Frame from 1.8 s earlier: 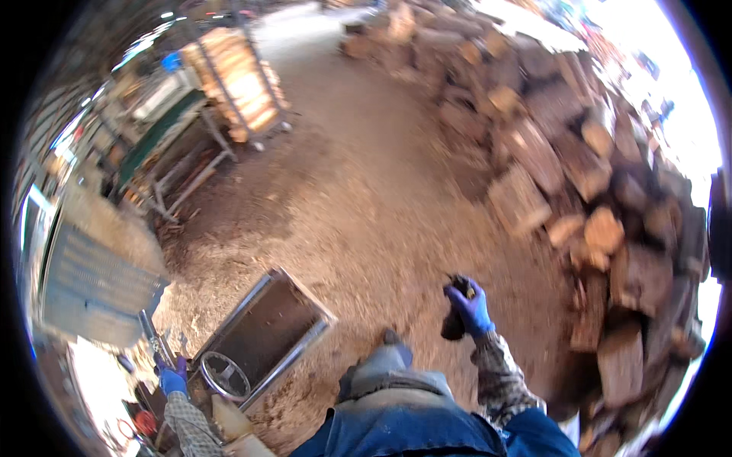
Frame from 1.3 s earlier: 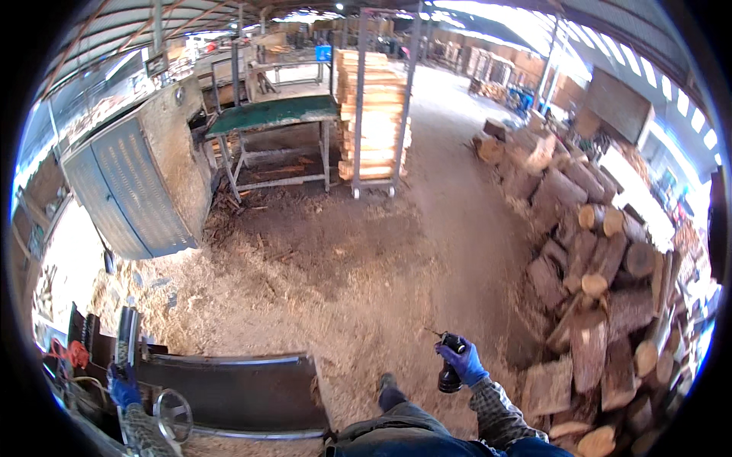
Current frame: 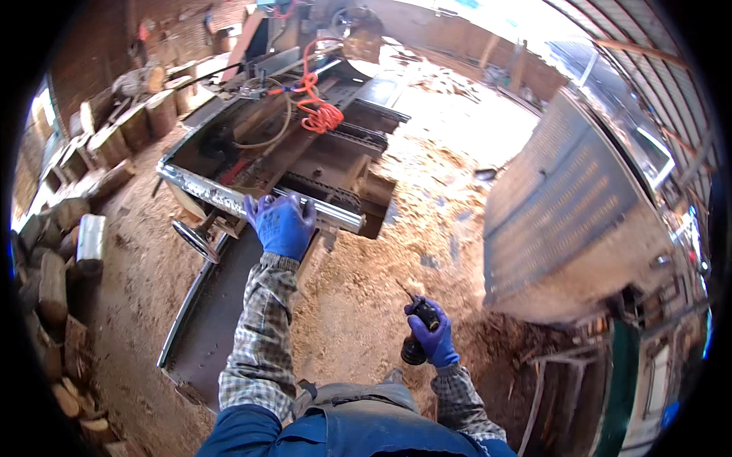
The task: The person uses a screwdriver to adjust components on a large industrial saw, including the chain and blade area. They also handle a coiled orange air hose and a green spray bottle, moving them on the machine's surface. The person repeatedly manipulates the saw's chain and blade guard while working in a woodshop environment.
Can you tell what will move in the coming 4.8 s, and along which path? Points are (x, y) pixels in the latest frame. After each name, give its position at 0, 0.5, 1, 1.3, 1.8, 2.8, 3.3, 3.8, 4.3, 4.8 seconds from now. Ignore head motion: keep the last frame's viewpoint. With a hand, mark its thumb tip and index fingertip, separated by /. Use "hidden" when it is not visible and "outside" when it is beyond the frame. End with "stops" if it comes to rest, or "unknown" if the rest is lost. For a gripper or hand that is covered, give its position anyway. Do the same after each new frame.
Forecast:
black spray bottle with thin brass nozzle: (420, 329) (414, 250) (408, 215) (404, 197) (431, 168) (471, 180) (455, 162) (447, 157) (428, 153) (441, 143)
steel saw carriage with tube handle: (280, 131) (278, 127) (262, 131) (273, 130) (304, 156) (329, 149) stops
coiled orange air hose: (321, 117) (321, 117) (321, 117) (321, 117) (321, 117) (358, 168) (377, 177) (340, 145) (354, 138) (375, 142)
green air blow gun: hidden (332, 104) (332, 104) (332, 104) (332, 104) (390, 127) (337, 123) (321, 97) (334, 103) (351, 110)
left hand: (310, 205)/(296, 200) (267, 196)/(265, 189) (228, 210)/(225, 213) (233, 211)/(235, 216) (285, 255)/(284, 267) (393, 135)/(386, 131) (389, 126)/(371, 121) (341, 101)/(336, 87) (352, 123)/(348, 101) (370, 119)/(363, 121)
right hand: (412, 318)/(417, 299) (401, 242)/(399, 229) (396, 211)/(392, 199) (392, 196)/(387, 183) (421, 167)/(417, 157) (463, 173)/(460, 168) (447, 155)/(443, 152) (439, 151)/(433, 147) (417, 147)/(412, 141) (433, 138)/(429, 135)

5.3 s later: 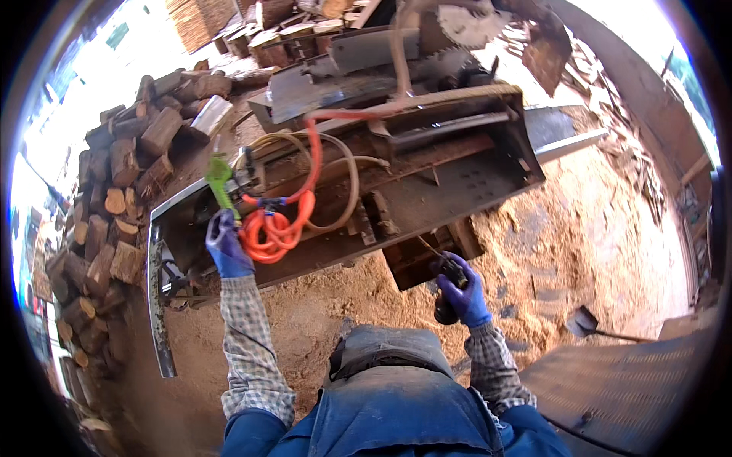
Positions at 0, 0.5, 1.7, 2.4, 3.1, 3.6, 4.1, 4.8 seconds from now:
black spray bottle with thin brass nozzle: (450, 288) (429, 283) (459, 284) (508, 302) (439, 247) (396, 215) (423, 275) (375, 222)
steel saw carriage with tube handle: (349, 189) (352, 184) (370, 155) (367, 142) (338, 149) stops
coiled orange air hose: (270, 233) (263, 185) stops
green air blow gun: (221, 181) (243, 146) stops
left hand: (231, 208)/(233, 206) (196, 200)/(190, 194) (415, 204)/(413, 174) (381, 136)/(380, 118) (364, 255)/(361, 242) (350, 337)/(344, 331) (356, 333)/(351, 327) (343, 334)/(338, 328)
right hand: (441, 279)/(445, 256) (416, 291)/(423, 262) (448, 289)/(461, 269) (499, 299)/(508, 290) (435, 255)/(435, 225) (390, 221)/(385, 199) (425, 287)/(419, 260) (374, 234)/(366, 211)

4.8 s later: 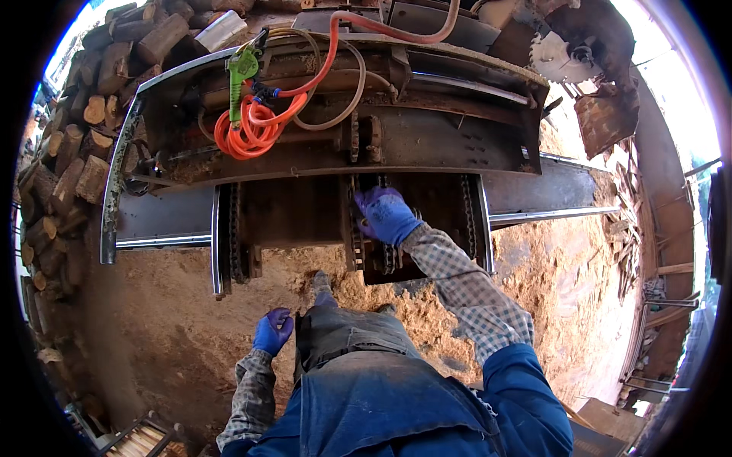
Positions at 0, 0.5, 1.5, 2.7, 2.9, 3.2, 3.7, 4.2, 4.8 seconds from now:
black spray bottle with thin brass nozzle: (368, 213) (381, 296) (405, 300) (512, 267) (491, 258) (482, 246) (488, 253) (482, 317) (301, 335)
steel saw carriage with tube handle: (349, 114) (349, 114) (349, 114) (349, 114) (349, 114) (349, 114) (349, 114) (334, 105) (342, 114)
left hand: (292, 320)/(289, 311) (300, 323)/(297, 314) (300, 332)/(297, 324) (290, 314)/(286, 308) (276, 335)/(274, 332) (269, 350)/(267, 346) (269, 348)/(266, 340) (118, 200)/(107, 186) (139, 157)/(143, 142)
right hand: (362, 226)/(362, 196) (380, 304)/(374, 276) (398, 310)/(401, 275) (515, 248)/(512, 241) (498, 238)/(492, 237) (486, 229)/(480, 228) (490, 234)/(486, 230) (499, 303)/(495, 289) (291, 317)/(301, 294)

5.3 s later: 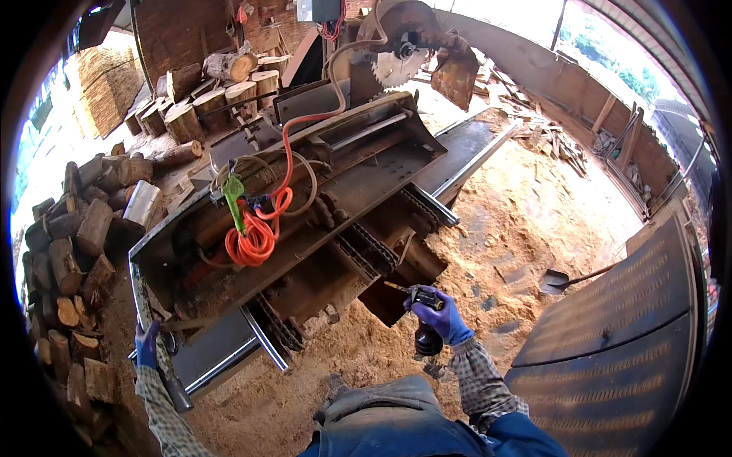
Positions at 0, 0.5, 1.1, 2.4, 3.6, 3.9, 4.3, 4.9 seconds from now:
black spray bottle with thin brass nozzle: (428, 320) (467, 227) (444, 157) (439, 150) (430, 182) (434, 192) (458, 208) (455, 208)
steel saw carriage with tube handle: (297, 217) (329, 236) (339, 250) (336, 247) (331, 254) stops
left hand: (150, 322)/(147, 315) (154, 335)/(138, 323) (187, 263)/(181, 264) (190, 260)/(184, 261) (292, 262)/(264, 246) (241, 232)/(236, 240) (223, 238)/(208, 253) (205, 256)/(198, 257)
right hand: (413, 306)/(412, 290) (454, 227)/(459, 210) (439, 158)/(446, 150) (433, 150)/(443, 143) (423, 186)/(424, 169) (427, 195)/(428, 179) (451, 211)/(456, 191) (449, 211)/(453, 193)

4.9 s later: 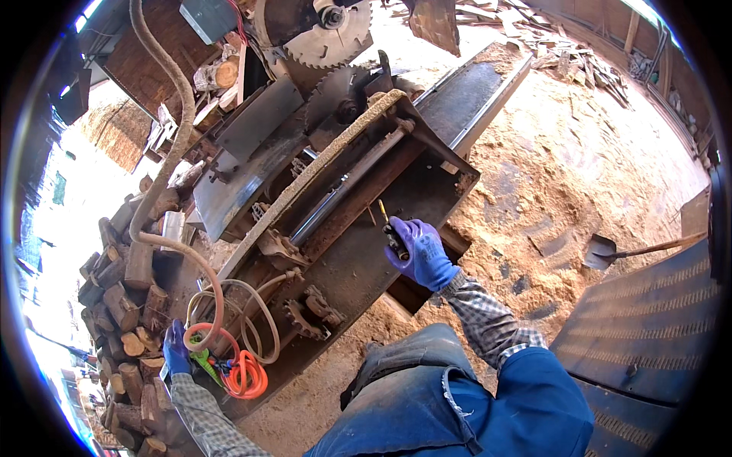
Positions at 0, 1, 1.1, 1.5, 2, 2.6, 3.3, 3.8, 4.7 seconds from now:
black spray bottle with thin brass nozzle: (397, 242) (397, 249) (395, 251) (378, 260) (350, 259) (370, 234) (402, 187) (357, 210) (387, 138)
right hand: (389, 248)/(392, 221) (388, 257)/(392, 226) (387, 259)/(391, 228) (371, 268)/(373, 236) (327, 245)/(326, 237) (351, 214)/(352, 215) (383, 170)/(393, 158) (351, 213)/(361, 198) (381, 143)/(391, 127)

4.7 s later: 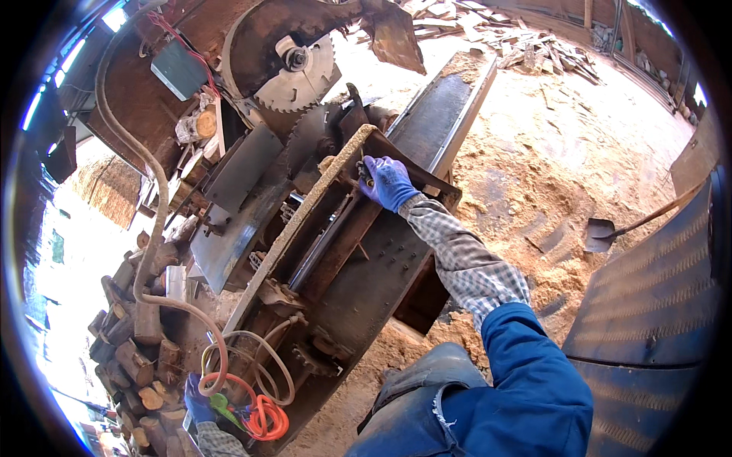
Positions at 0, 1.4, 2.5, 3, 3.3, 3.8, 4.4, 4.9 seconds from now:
black spray bottle with thin brass nozzle: (366, 175) (366, 205) (351, 309) (348, 320) (346, 326) (346, 330) (342, 329) (374, 311)
left hand: (196, 379)/(196, 374) (199, 378)/(200, 377) (195, 372)/(195, 387) stops
right hand: (361, 181)/(368, 164) (358, 212)/(362, 190) (345, 318)/(336, 289) (342, 329)/(334, 300) (341, 334)/(333, 304) (341, 339)/(333, 309) (337, 338)/(329, 309) (366, 318)/(364, 288)

